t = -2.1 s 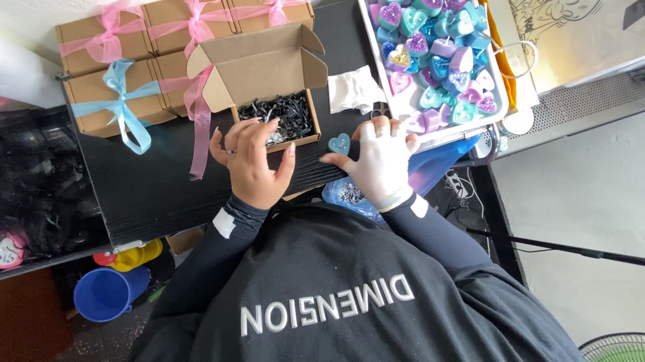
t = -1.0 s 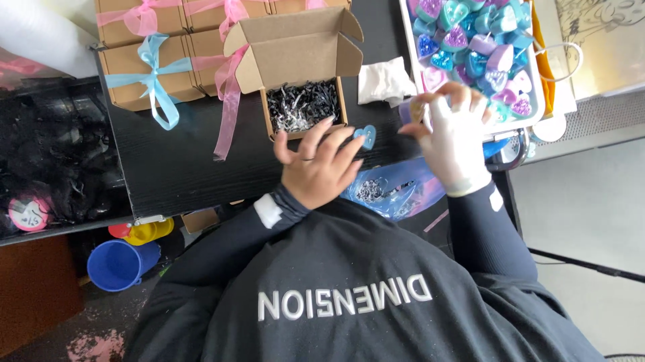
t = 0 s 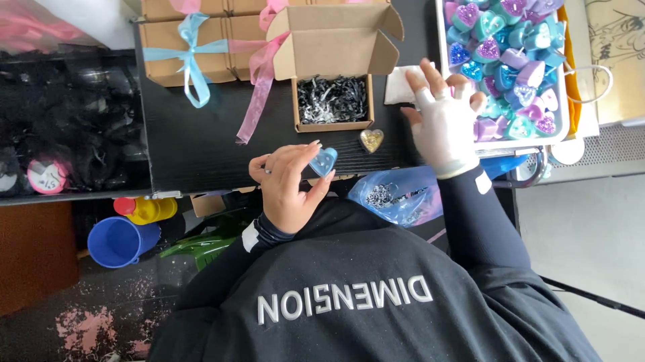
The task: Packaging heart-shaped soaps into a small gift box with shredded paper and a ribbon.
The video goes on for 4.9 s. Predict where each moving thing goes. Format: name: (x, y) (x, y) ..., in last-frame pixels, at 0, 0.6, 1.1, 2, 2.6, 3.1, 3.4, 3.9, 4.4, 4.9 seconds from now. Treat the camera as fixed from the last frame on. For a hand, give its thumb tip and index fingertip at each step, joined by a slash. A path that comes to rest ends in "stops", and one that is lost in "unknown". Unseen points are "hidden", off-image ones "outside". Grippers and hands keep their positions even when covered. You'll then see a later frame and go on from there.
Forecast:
light blue heart soap: (324, 161) (355, 158) (363, 172) (349, 172) (309, 157) (286, 149) stops
purple heart soap with gold glitter: (372, 140) (372, 140) (372, 140) (372, 140) (372, 140) (372, 137) (366, 147) (355, 176) (357, 188) (346, 182)
white wiping tissue: (402, 85) (383, 142) (379, 159) (353, 178) (369, 188) (380, 152) (375, 161) (366, 190) (394, 141) (368, 185)
left hand: (329, 171)/(316, 146) (348, 171)/(328, 137) (376, 188)/(351, 130) (359, 199)/(365, 172) (326, 181)/(313, 144) (305, 165)/(276, 125) (311, 171)/(294, 144) (340, 183)/(354, 158) (343, 198)/(354, 164) (342, 197)/(334, 138)
right hand: (405, 110)/(410, 84) (393, 144)/(387, 134) (373, 178)/(370, 161) (361, 183)/(344, 170) (361, 189)/(366, 187) (357, 159)/(381, 126) (353, 164)/(373, 137) (344, 195)/(368, 172) (395, 142)/(397, 134) (351, 196)/(358, 178)

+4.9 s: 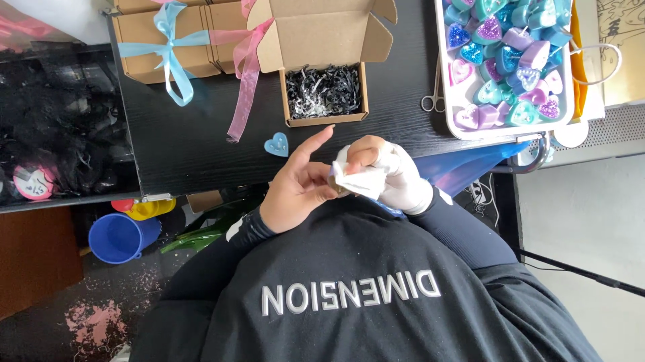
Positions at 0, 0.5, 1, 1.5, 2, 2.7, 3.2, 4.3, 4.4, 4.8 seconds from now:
purple heart soap with gold glitter: (337, 177) (342, 180) (340, 184) (295, 167) (262, 163) (273, 144) stops
white wiping tissue: (361, 178) (369, 156) (350, 179) (373, 172) (408, 81) (410, 69) stops
left hand: (335, 191)/(325, 131) (334, 194)/(321, 133) (338, 195)/(345, 157) (311, 184)/(301, 147) (273, 177)/(259, 146) (281, 163)/(262, 116) (122, 152)/(93, 137) (36, 145)/(43, 142) (27, 148)/(36, 146) (98, 139)/(80, 147)
right hand: (344, 190)/(350, 172) (367, 173)/(355, 154) (359, 176)/(335, 180) (367, 167)/(361, 178) (410, 93)/(406, 76) (399, 116)/(399, 79) (396, 120)/(385, 101) (383, 112)/(379, 101) stops

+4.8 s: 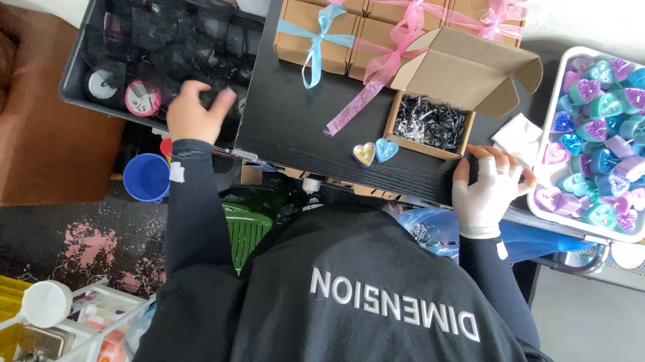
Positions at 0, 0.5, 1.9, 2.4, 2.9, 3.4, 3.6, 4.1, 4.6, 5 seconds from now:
black sheer drawstring pouch: hidden hidden hidden (178, 91) (340, 147) (416, 184) (445, 196) (433, 201) (421, 231) (408, 243)
black sheer drawstring pouch: hidden hidden hidden hidden (326, 148) (369, 166) (356, 164) (389, 191) (395, 201) (380, 183)
left hand: (218, 87)/(200, 87) (231, 104)/(228, 100) (188, 80)/(127, 53) (190, 88)/(149, 68) (340, 151)/(349, 118) (386, 184)/(392, 153) (370, 163)/(381, 156) (423, 207)/(415, 184) (407, 212)/(418, 203) (396, 197)/(404, 184)
right hand: (465, 165)/(468, 156) (463, 165)/(466, 156) (461, 164)/(465, 155) (468, 162)/(468, 157) (395, 193)/(407, 173) (441, 208)/(459, 206) (469, 215)/(489, 222) (454, 223)/(476, 234) (428, 234)/(442, 204) (419, 257)/(446, 253)

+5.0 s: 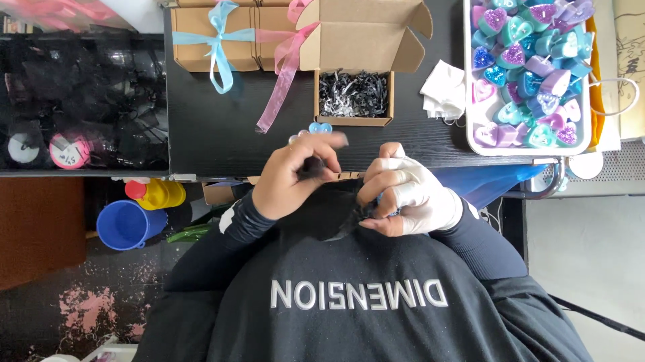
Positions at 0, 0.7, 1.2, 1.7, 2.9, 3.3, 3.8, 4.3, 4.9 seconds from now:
purple heart soap with gold glitter: (299, 137) (299, 137) (335, 138) (375, 139) (384, 152) (383, 149) (390, 151) (390, 158) (382, 162)
black sheer drawstring pouch: (351, 219) (314, 195) (263, 189) (324, 174) (388, 152) (387, 150) (391, 150) (391, 153) (385, 155)
black sheer drawstring pouch: (311, 168) hidden hidden hidden hidden hidden hidden hidden (357, 146)
left hand: (333, 176)/(334, 162) (326, 231)/(328, 188) (272, 200)/(260, 179) (331, 192)/(317, 170) (390, 169)/(377, 136) (389, 166)/(376, 131) (383, 144)/(377, 138) (379, 140)/(374, 135) (381, 143)/(368, 127)
right hand: (365, 230)/(388, 218) (342, 228)/(338, 207) (307, 146)/(279, 134) (362, 158)/(383, 122) (381, 175)/(403, 138) (398, 147)/(407, 147) (401, 137)/(403, 134) (409, 131)/(409, 128) (399, 150)/(404, 142)

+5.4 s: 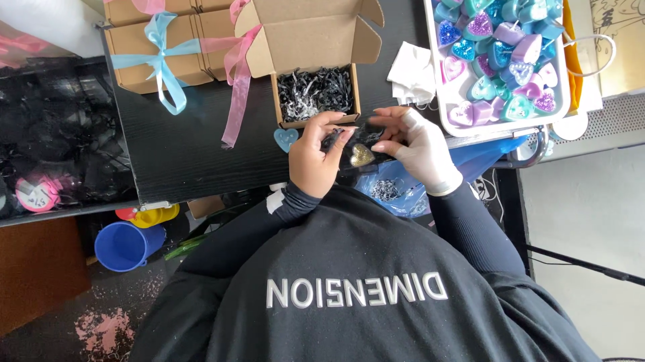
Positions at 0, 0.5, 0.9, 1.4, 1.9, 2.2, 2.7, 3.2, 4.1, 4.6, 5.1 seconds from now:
purple heart soap with gold glitter: (362, 155) (362, 155) (361, 154) (360, 156) (360, 158) (361, 156) (365, 154) (373, 155) (353, 159) (330, 136) (339, 82)
black sheer drawstring pouch: (362, 150) (363, 148) (361, 149) (360, 143) (363, 151) (367, 147) (367, 151) (375, 151) (355, 156) (331, 135) (340, 81)
black sheer drawstring pouch: (330, 141) (328, 141) (325, 147) (322, 152) (318, 155) (327, 156) (318, 148) (328, 154) (323, 162) (303, 146) (297, 140)
left hand: (350, 131)/(338, 114) (348, 132)/(337, 114) (343, 135)/(337, 114) (345, 139)/(338, 118) (337, 142)/(329, 128) (346, 142)/(340, 130) (339, 135)/(329, 123) (357, 157)/(328, 105) (349, 168)/(331, 122) (331, 150)/(305, 97) (291, 117)/(279, 96)
right hand: (378, 144)/(379, 114) (388, 136)/(392, 115) (377, 138)/(381, 117) (348, 153)/(349, 128) (365, 150)/(369, 140) (368, 155)/(368, 132) (366, 140)/(369, 133) (383, 138)/(383, 136) (364, 137)/(358, 135) (341, 142)/(337, 140) (348, 75)/(349, 90)

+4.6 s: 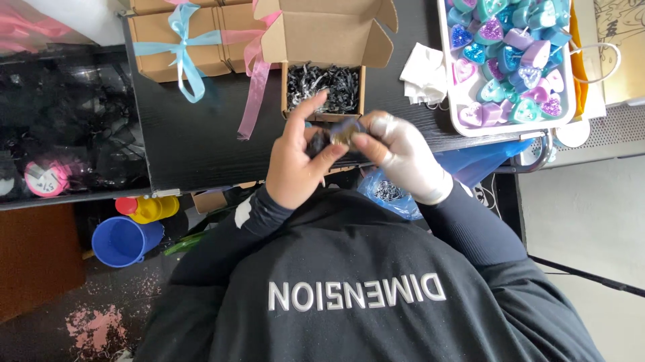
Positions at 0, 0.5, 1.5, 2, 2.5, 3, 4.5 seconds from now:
light blue heart soap: (302, 135) (302, 135) (302, 135) (302, 135) (302, 135) (302, 135) (358, 172)
purple heart soap with gold glitter: (345, 134) (353, 83) (327, 81) (323, 89) (329, 88) (321, 92) (320, 91)
black sheer drawstring pouch: (346, 133) (354, 82) (329, 80) (322, 87) (329, 87) (321, 91) (322, 91)
black sheer drawstring pouch: (317, 143) (311, 137) (299, 126) (300, 128) (300, 128) (297, 128) (308, 160)
open cardboard gift box with shredded paper: (324, 69) (331, 71) (346, 68) (343, 69) (343, 70) (339, 71) (333, 74)
left hand: (346, 148)/(321, 95) (306, 114)/(295, 93) (319, 120)/(316, 113) (319, 121)/(316, 114) (320, 121)/(316, 116) (318, 123)/(315, 115) (308, 152)/(313, 130)
right hand: (356, 140)/(351, 139) (364, 76)/(363, 91) (337, 79)/(352, 80) (334, 102)/(330, 70) (337, 102)/(334, 74) (329, 100)/(322, 76) (362, 191)/(355, 159)

